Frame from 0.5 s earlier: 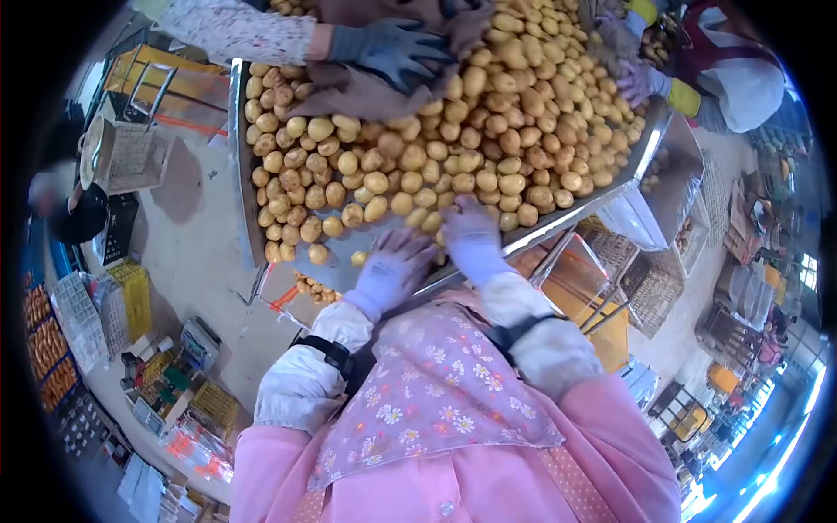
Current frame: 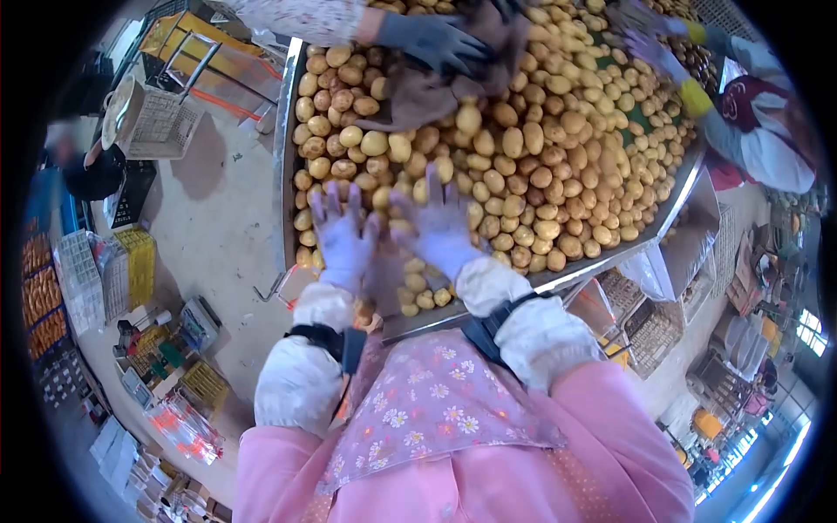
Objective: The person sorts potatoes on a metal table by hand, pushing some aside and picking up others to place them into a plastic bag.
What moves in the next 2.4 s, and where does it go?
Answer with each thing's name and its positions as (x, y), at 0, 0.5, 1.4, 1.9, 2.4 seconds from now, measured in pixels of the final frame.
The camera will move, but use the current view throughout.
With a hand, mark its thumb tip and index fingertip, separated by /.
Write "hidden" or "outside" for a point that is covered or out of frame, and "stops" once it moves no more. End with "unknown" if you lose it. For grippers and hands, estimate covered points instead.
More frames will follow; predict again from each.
bunch of yellow potatoes: (399, 242) (401, 262) (428, 265) (413, 240) (383, 243)
left hand: (366, 221)/(354, 191) (357, 246)/(352, 220) (403, 295)/(404, 264) (441, 309)/(455, 289) (354, 217)/(337, 192)
right hand: (415, 230)/(411, 199) (466, 277)/(454, 255) (488, 262)/(487, 248) (453, 270)/(451, 234) (411, 251)/(405, 222)

